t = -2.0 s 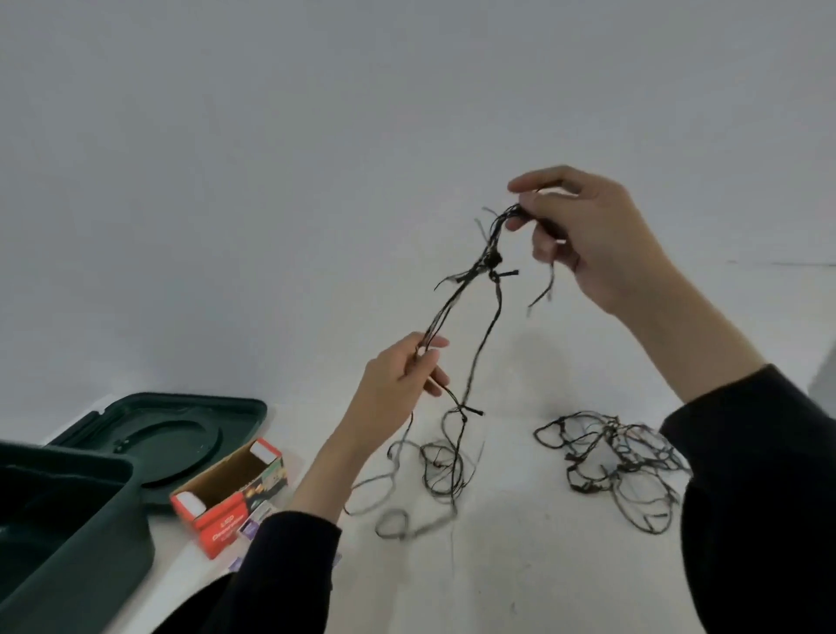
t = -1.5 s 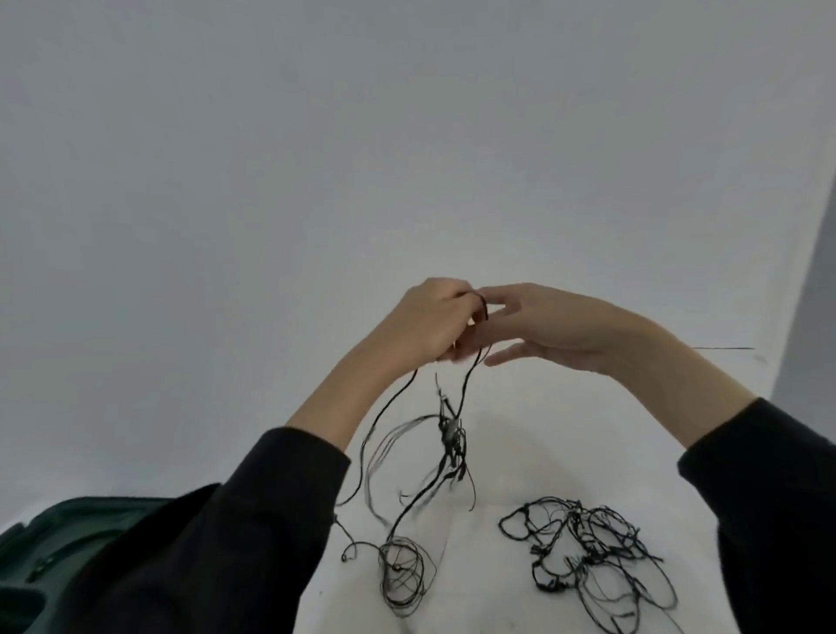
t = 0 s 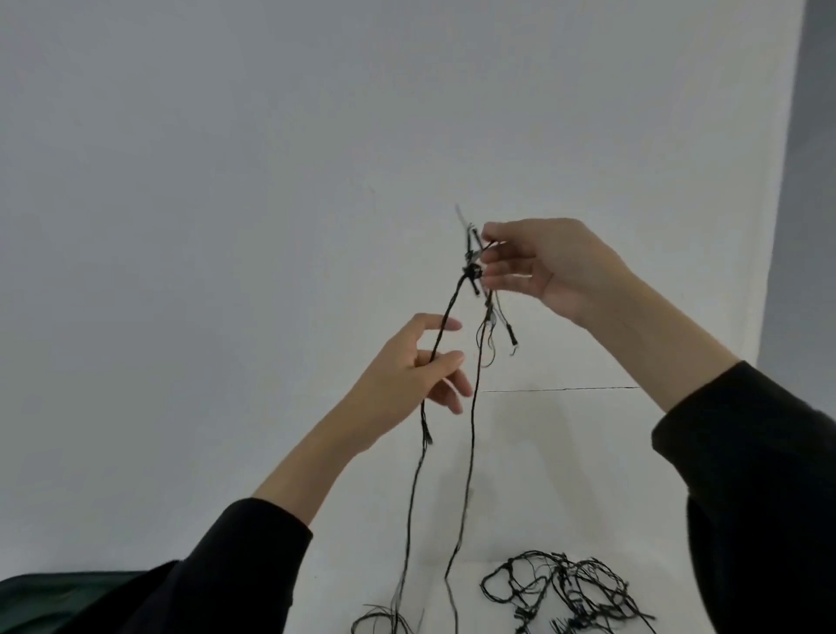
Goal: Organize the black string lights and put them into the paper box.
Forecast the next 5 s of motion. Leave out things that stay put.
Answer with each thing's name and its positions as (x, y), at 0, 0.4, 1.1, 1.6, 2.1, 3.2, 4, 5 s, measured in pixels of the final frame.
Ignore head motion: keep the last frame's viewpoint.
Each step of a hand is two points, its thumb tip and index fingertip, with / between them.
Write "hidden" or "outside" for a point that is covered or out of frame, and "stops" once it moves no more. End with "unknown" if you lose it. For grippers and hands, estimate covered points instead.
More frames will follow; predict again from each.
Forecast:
black string lights: (451, 379) (439, 371) (472, 378) (535, 302) (499, 293) (460, 386) (493, 369) (407, 390)
left hand: (463, 350)/(466, 330) (432, 280)/(448, 293) (436, 263)/(446, 288) (390, 274)/(393, 300) (429, 264)/(427, 290) (428, 262)/(427, 284) (383, 294)/(387, 317) (390, 297)/(399, 305)
right hand: (480, 233)/(479, 242) (445, 260)/(445, 289) (445, 284)/(444, 270) (505, 296)/(513, 265) (527, 173)/(507, 216) (425, 276)/(439, 303) (448, 276)/(467, 304) (456, 341)/(436, 308)

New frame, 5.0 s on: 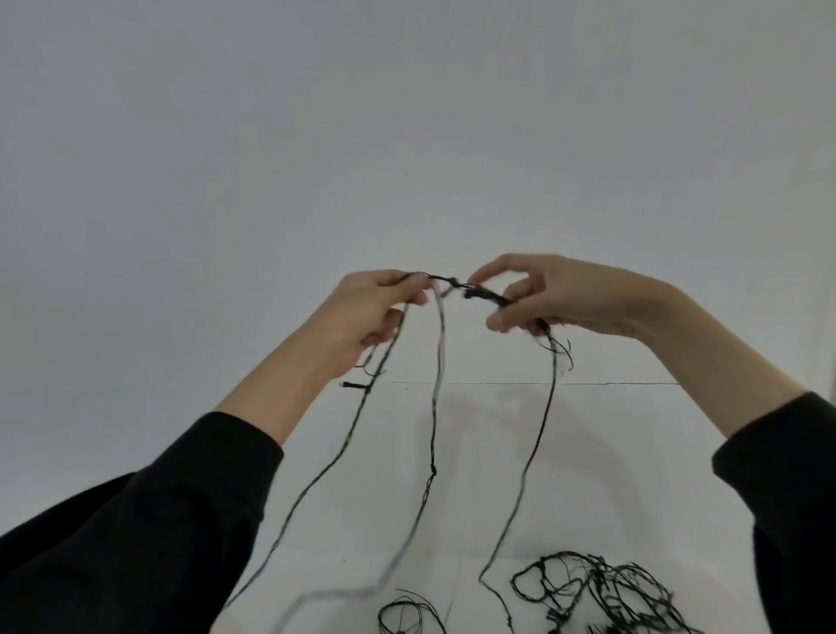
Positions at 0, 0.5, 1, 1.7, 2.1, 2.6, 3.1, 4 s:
black string lights: (438, 379) (381, 366) (481, 436) (441, 445) (424, 432) (469, 424) (444, 428) (461, 414)
left hand: (422, 280)/(431, 289) (345, 305)/(352, 314) (433, 308)/(441, 314) (426, 294)/(436, 301) (407, 306)/(413, 317) (433, 282)/(439, 294) (440, 275)/(451, 288) (443, 279)/(452, 290)
right hand: (492, 328)/(471, 292) (514, 263)/(504, 277) (433, 274)/(418, 277) (435, 315)/(434, 334) (505, 276)/(505, 295) (456, 303)/(470, 331) (452, 331)/(448, 338) (457, 303)/(458, 325)

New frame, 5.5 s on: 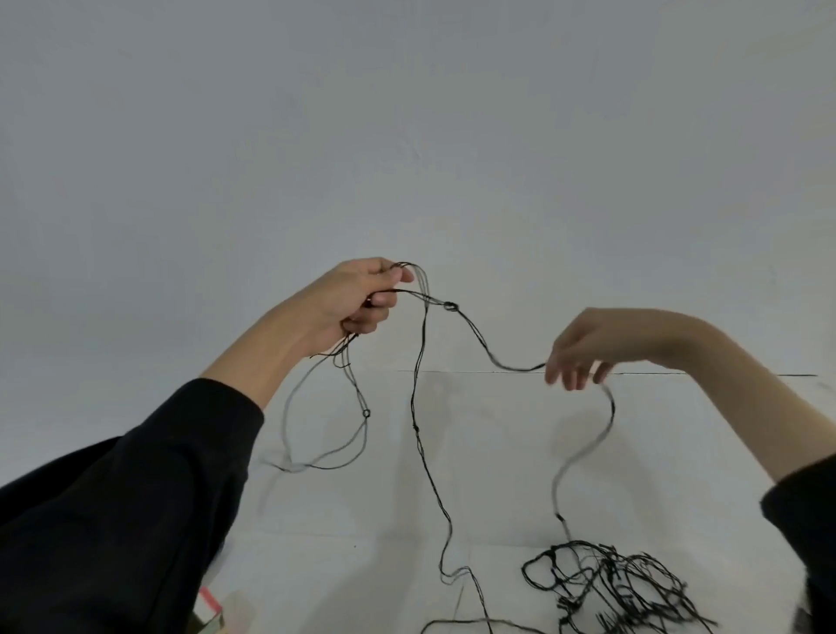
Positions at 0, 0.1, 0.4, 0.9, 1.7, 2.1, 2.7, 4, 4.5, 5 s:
black string lights: (418, 392) (432, 393) (485, 409) (443, 363) (467, 395) (489, 352) (447, 352) (490, 360) (466, 367) (473, 431)
left hand: (398, 271)/(412, 281) (426, 272)/(436, 285) (455, 278)/(463, 290) (426, 285)/(432, 294) (476, 290)/(476, 310) (419, 282)/(413, 304) (257, 329)/(261, 337) (440, 278)/(448, 298) (446, 534)/(445, 561) (418, 572)/(436, 522)
right hand: (551, 368)/(554, 383) (508, 370)/(499, 370) (455, 296)/(466, 315) (525, 266)/(526, 280) (457, 337)/(448, 294) (488, 383)/(482, 397) (549, 318)/(539, 328) (491, 147)/(471, 149) (496, 127)/(464, 113) (458, 221)/(442, 221)

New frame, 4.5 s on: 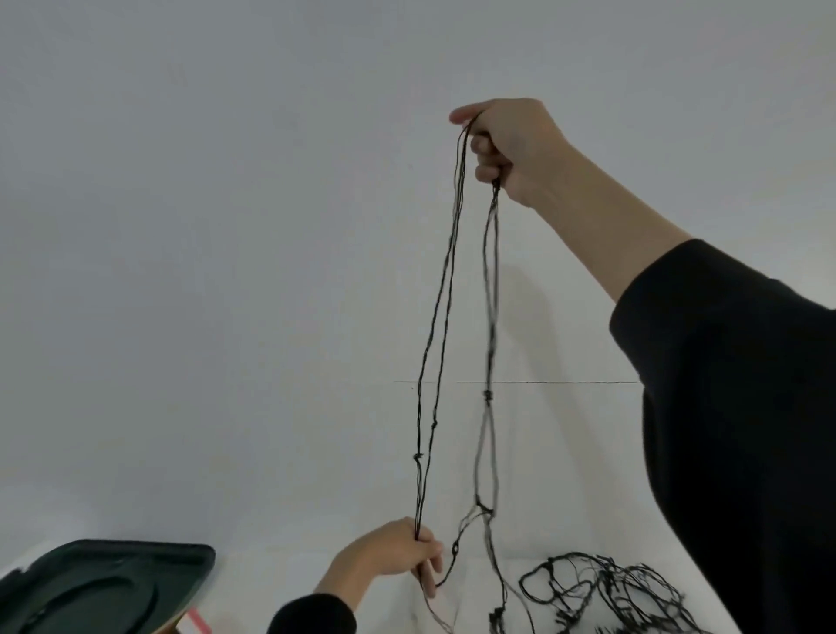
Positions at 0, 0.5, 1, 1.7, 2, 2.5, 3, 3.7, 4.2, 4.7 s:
black string lights: (460, 379) (468, 444) (470, 402) (460, 359) (461, 363) (402, 351) (401, 347) (449, 417) (441, 413) (458, 435)
left hand: (442, 549)/(440, 577) (413, 588)/(431, 536) (466, 231)/(475, 248) (483, 220)/(454, 209) (499, 240)/(501, 241) (438, 326)/(441, 346) (386, 341)/(391, 341) (457, 284)/(472, 271) (448, 277)/(463, 266) (458, 293)/(467, 277)
right hand: (488, 139)/(456, 125) (451, 231)/(435, 232) (471, 234)/(452, 227) (481, 132)/(461, 124) (474, 142)/(453, 134) (561, 165)/(549, 157) (594, 411)/(585, 403) (436, 433)/(438, 427) (455, 498)/(447, 450) (423, 401)/(422, 371)

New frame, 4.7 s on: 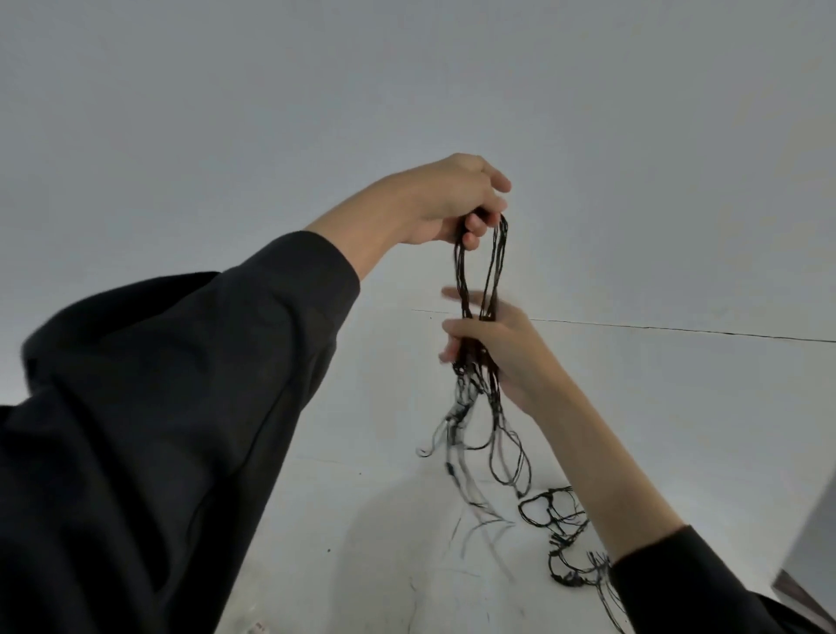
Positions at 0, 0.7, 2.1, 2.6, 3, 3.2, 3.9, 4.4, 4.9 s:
black string lights: (477, 359) (446, 402) (341, 509) (276, 523) (89, 555) (54, 572) (316, 505) (454, 587) (422, 617)
red paper box: (162, 560) (162, 560) (162, 560) (162, 560) (162, 560) (171, 557) (380, 575) (415, 626) outside
left hand: (492, 209)/(503, 193) (336, 426)/(336, 422) (372, 519)/(360, 553) (286, 462)/(272, 502) (76, 483)/(78, 512) (28, 503)/(57, 520) (311, 449)/(327, 486) (458, 600)/(454, 609) (428, 626)/(436, 627)
right hand: (444, 322)/(445, 293) (478, 397)/(476, 416) (397, 462)/(380, 471) (272, 545)/(254, 557) (219, 523)/(208, 514) (194, 551)/(189, 538) (406, 610)/(399, 600) outside (441, 605)/(419, 567)

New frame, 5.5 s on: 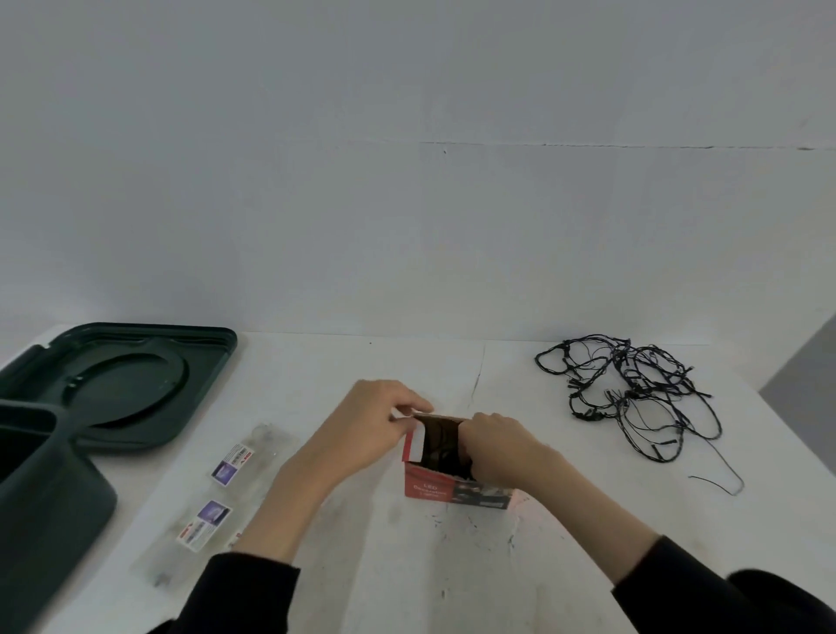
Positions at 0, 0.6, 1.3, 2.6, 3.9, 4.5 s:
black string lights: (634, 390) (634, 390) (634, 390) (614, 353) (655, 384) (582, 384)
red paper box: (455, 467) (462, 477) (382, 394) (483, 400) stops
left hand: (416, 414)/(437, 404) (464, 487)/(439, 461) (371, 403)/(374, 351) (671, 170)/(660, 188) (695, 14)/(662, 17) (637, 32)/(647, 58)
right hand: (477, 448)/(475, 455) (473, 445)/(463, 459) (571, 409)/(596, 370) (774, 6)/(760, 27) (795, 46)/(772, 40) (716, 157)/(705, 170)

